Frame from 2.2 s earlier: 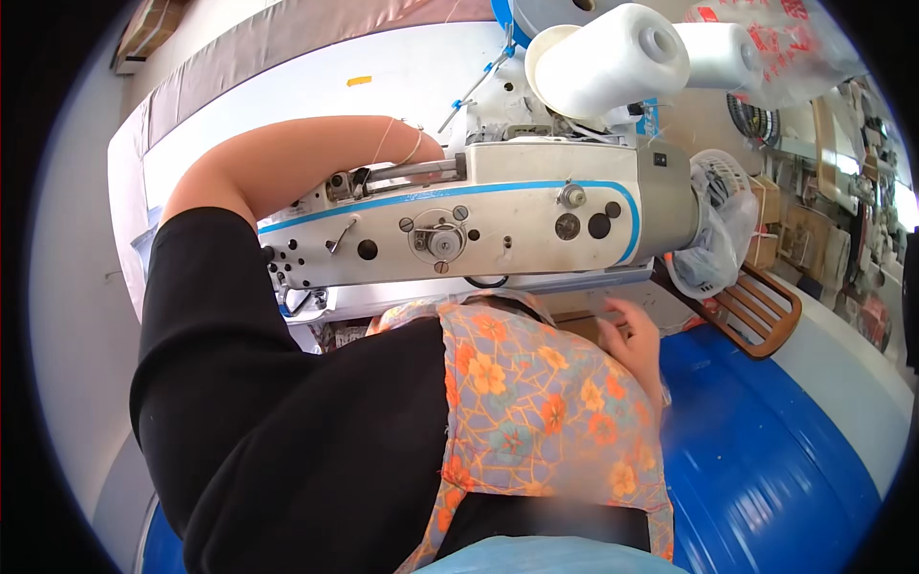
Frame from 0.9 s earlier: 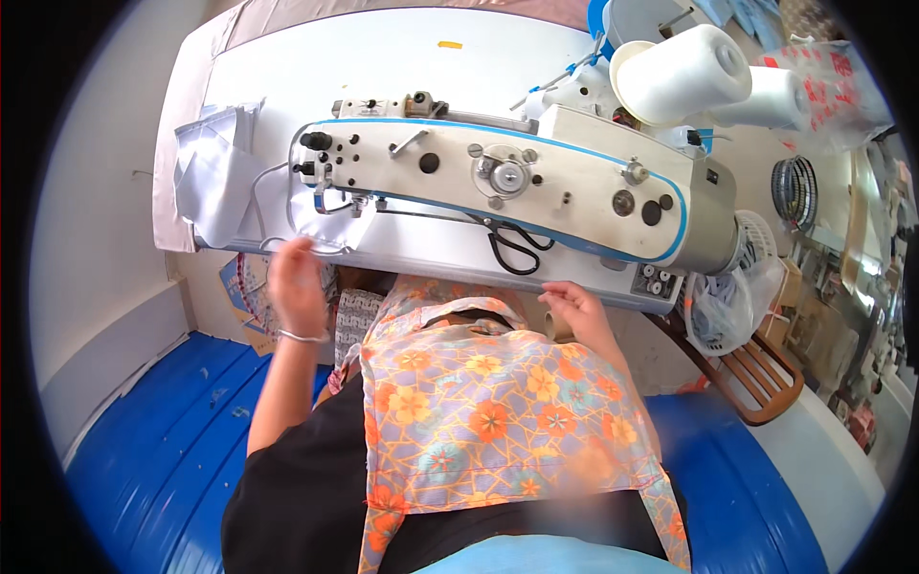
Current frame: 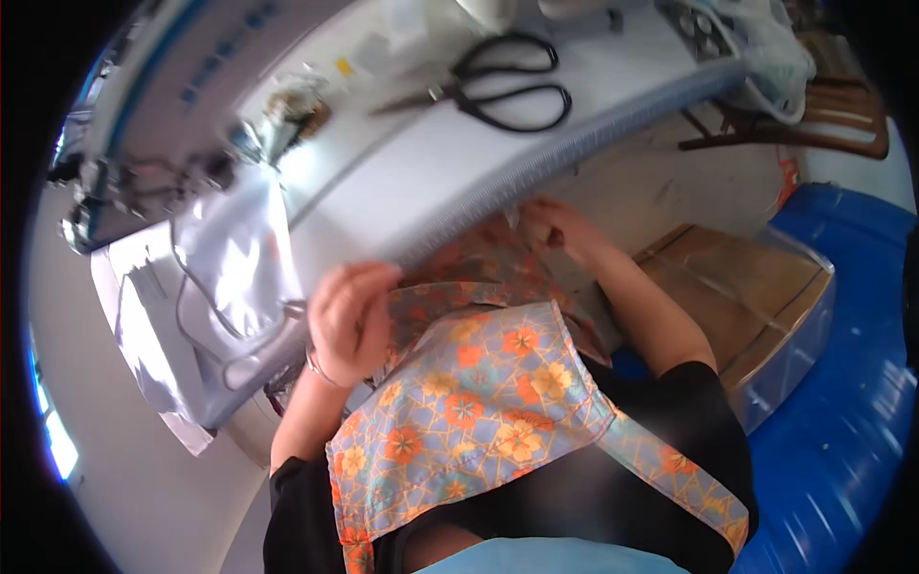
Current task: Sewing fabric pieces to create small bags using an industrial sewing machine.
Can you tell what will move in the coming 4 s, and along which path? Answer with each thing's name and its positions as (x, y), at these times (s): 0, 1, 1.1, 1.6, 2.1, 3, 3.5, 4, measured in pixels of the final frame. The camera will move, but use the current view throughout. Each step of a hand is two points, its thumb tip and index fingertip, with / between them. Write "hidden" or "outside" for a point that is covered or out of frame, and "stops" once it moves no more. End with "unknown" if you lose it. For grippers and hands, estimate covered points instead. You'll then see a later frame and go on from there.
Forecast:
white binding tape strip: hidden hidden hidden hidden hidden outside (407, 86) (438, 94)
left hand: (372, 284)/(386, 264) (359, 287)/(348, 218) (364, 286)/(353, 219) (390, 281)/(364, 228) (380, 283)/(368, 227) (402, 353)/(380, 327) (317, 364)/(305, 353) (416, 102)/(428, 65)
right hand: (530, 207)/(518, 208) (427, 30)/(408, 43) (416, 19)/(396, 32) (408, 22)/(386, 31) (483, 76)/(463, 72) (452, 11)/(427, 9) (419, 65)/(396, 65) (457, 97)/(420, 81)

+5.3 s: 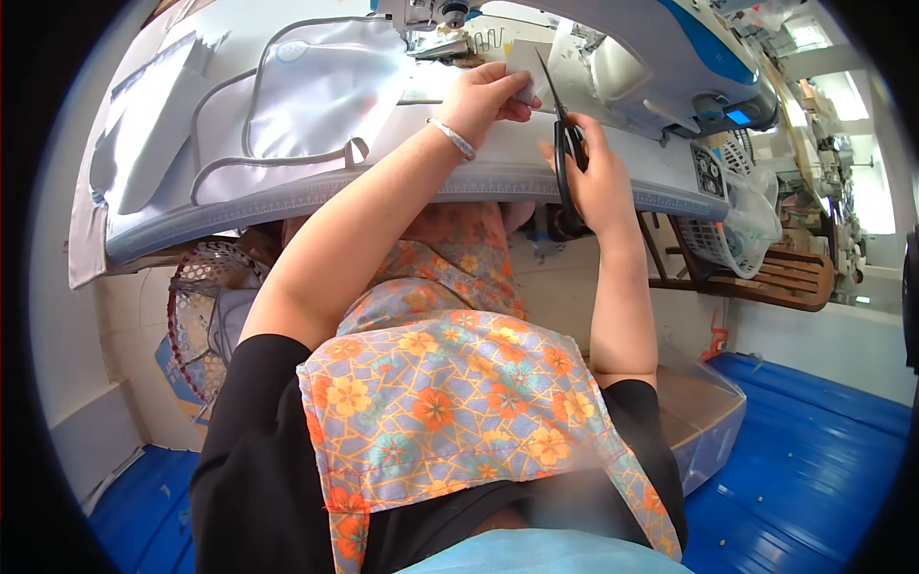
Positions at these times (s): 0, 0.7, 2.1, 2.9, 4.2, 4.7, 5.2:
black-handled scissors: (564, 143) (645, 134) (607, 126) stops
white binding tape strip: (526, 77) (556, 99) (481, 47) (483, 46) (492, 47) (550, 32) (550, 32)
white fabric panel with gray trim: (324, 90) (324, 90) (324, 90) (324, 90) (324, 90) (302, 99) (305, 101)
left hand: (527, 73)/(532, 83) (546, 108)/(541, 105) (497, 112)/(488, 99) (482, 97)/(479, 75) (483, 108)/(478, 100) (413, 118)/(392, 68) (406, 121)/(381, 76)
right hand: (544, 142)/(567, 121) (630, 154)/(629, 111) (492, 47)/(495, 48) (493, 46)/(503, 34) (487, 52)/(490, 38) (737, 73)/(736, 65) (769, 129)/(758, 122)

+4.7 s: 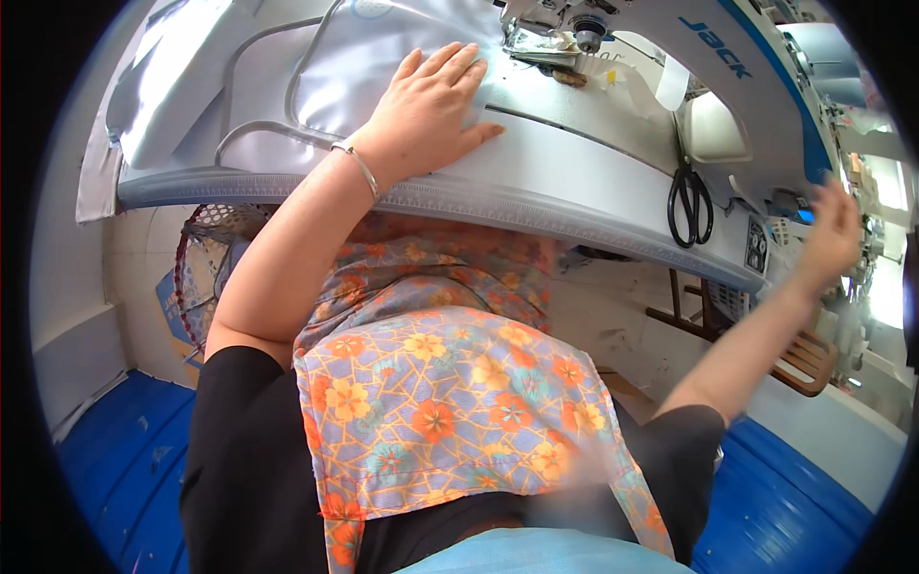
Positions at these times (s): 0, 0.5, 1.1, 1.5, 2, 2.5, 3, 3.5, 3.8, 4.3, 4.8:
black-handled scissors: (686, 187) (686, 187) (686, 187) (677, 205) (607, 141) (594, 132) (599, 140) (629, 174) (635, 177) (650, 159) (650, 159)
white binding tape strip: (672, 83) (672, 83) (672, 83) (672, 83) (672, 83) (672, 83) (672, 83) (672, 83) (672, 83) (639, 88) (637, 51)
white fabric panel with gray trim: (376, 69) (376, 74) (360, 94) (372, 99) (368, 92) stops
white fabric panel with gray trim: (261, 98) (257, 109) (236, 150) (243, 140) (239, 150) (241, 147) (242, 143) (241, 143) (237, 144) (242, 138) (241, 146)
left hand: (495, 121)/(485, 58) (487, 122)/(470, 63) (452, 139)/(433, 76) (498, 99)/(495, 67) (497, 85)/(502, 58) unknown
right hand: (825, 183)/(826, 173) (825, 225)/(817, 213) (785, 231)/(793, 226) (690, 240)/(694, 196) (611, 168)/(623, 117) (600, 153)/(610, 105) (608, 167)/(613, 120) (631, 203)/(640, 155) (635, 207)/(643, 158) (634, 89)/(635, 76) (633, 53)/(633, 49)

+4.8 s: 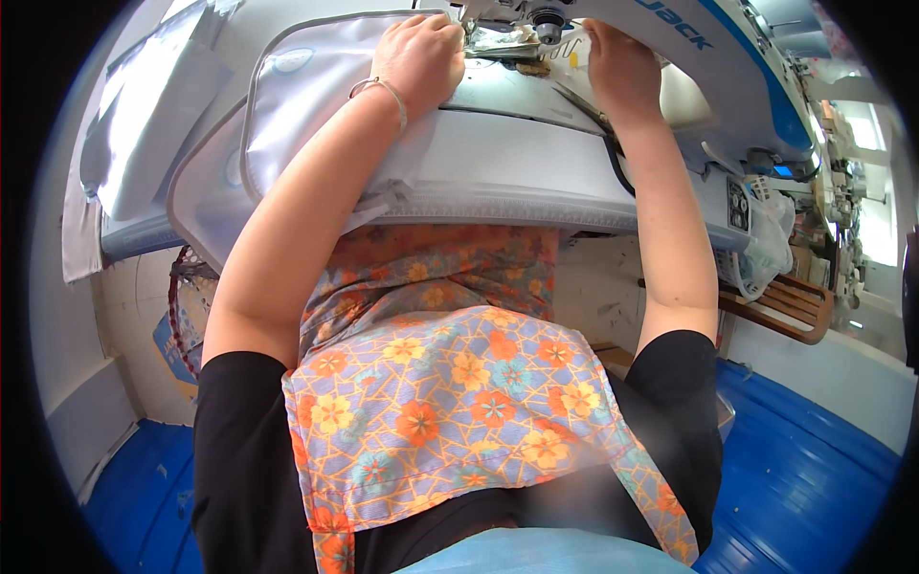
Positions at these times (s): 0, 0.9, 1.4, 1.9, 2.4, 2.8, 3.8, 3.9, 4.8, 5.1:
white binding tape strip: (589, 29) (645, 60) hidden hidden hidden hidden hidden hidden (580, 39) (565, 50)
white fabric panel with gray trim: (333, 108) (342, 102) (317, 109) (352, 148) (357, 148) (364, 154) (373, 148) stops
white fabric panel with gray trim: (213, 189) (220, 179) (221, 227) (294, 280) (303, 276) (314, 274) stops
left hand: (454, 51)/(448, 50) (450, 40)/(434, 46) (440, 52)/(443, 35) (427, 48)/(415, 43) (430, 10)/(433, 0) (444, 76)/(452, 48) (458, 84)/(461, 62) (458, 83)/(463, 62) (447, 81)/(468, 58) (448, 89)/(467, 69)
right hand: (584, 31)/(585, 27) (580, 122)/(587, 96) (581, 129)/(583, 108) (448, 152)/(424, 138) (450, 159)/(428, 144) (473, 164)/(449, 148) (512, 118)/(503, 98) (543, 65)/(543, 47) (555, 41)/(559, 18) (541, 52)/(551, 35)

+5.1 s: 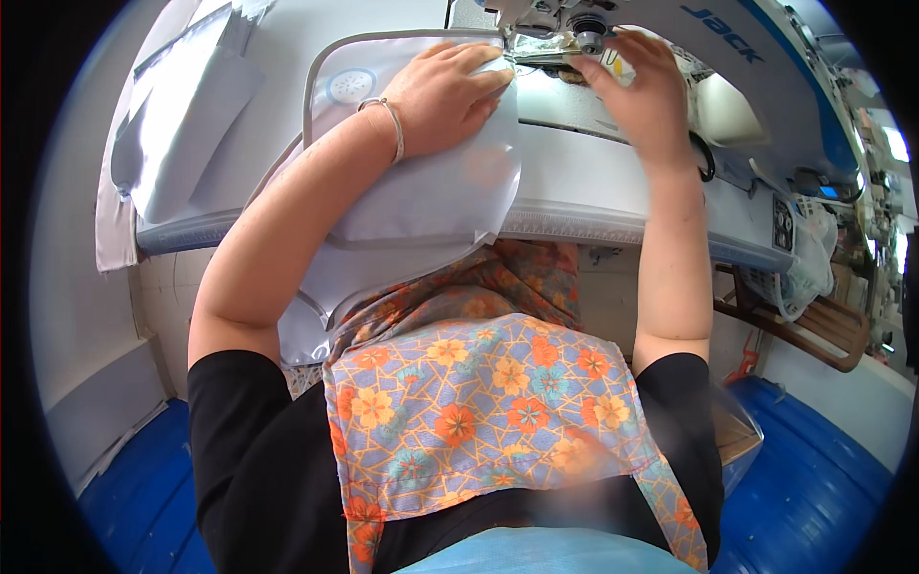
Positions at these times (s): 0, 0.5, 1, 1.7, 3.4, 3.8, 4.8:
white fabric panel with gray trim: (414, 149) (401, 103) (401, 51) (392, 35) stops
white fabric panel with gray trim: (352, 273) (355, 245) (367, 221) (385, 206) (435, 190) (436, 195) (445, 192)
stack of white printed fabric panels: (302, 339) (302, 339) (302, 339) (302, 339) (300, 310) (294, 309) (283, 308)
left hand: (490, 97)/(510, 75) (486, 103)/(498, 80) (477, 123)/(488, 105) (372, 297)/(365, 298) (288, 331)/(288, 325) (297, 314)/(296, 305) (333, 312)/(333, 300)
right hand: (585, 60)/(595, 41) (527, 128)/(507, 111) (522, 128)/(509, 111) (652, 179)/(645, 156) (635, 144)/(626, 120) (637, 145)/(629, 118) (643, 143)/(636, 118)

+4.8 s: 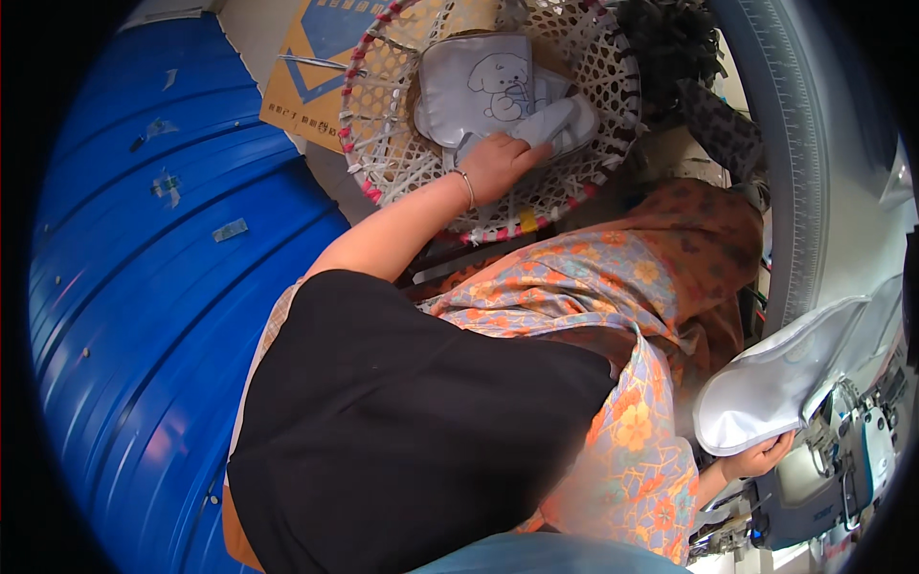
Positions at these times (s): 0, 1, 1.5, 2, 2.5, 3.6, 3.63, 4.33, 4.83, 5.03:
black-handled scissors: hidden hidden hidden hidden hidden (778, 441) (778, 442) (774, 466) (801, 450) (793, 457)
white fabric panel with gray trim: (771, 382) (771, 377) (774, 385) (772, 382) (773, 377) (774, 329) (776, 327) (744, 280) (736, 311) (737, 312)
left hand: (518, 164)/(535, 158) (460, 96)/(462, 90) (465, 104)/(467, 97) (516, 160)/(526, 156) (447, 100)/(444, 86) (760, 406)/(783, 387) (766, 401)/(787, 385) (812, 350)/(820, 337) (822, 352)/(813, 336) (828, 347)/(816, 333)
right hand: (779, 438)/(791, 424) (781, 432)/(793, 420) (781, 440)/(793, 429) (780, 436)/(793, 424) (781, 432)/(794, 419) (761, 443)/(776, 436) (761, 443)/(778, 436) (766, 457)/(777, 427) (803, 443)/(790, 400) (797, 449)/(780, 408)

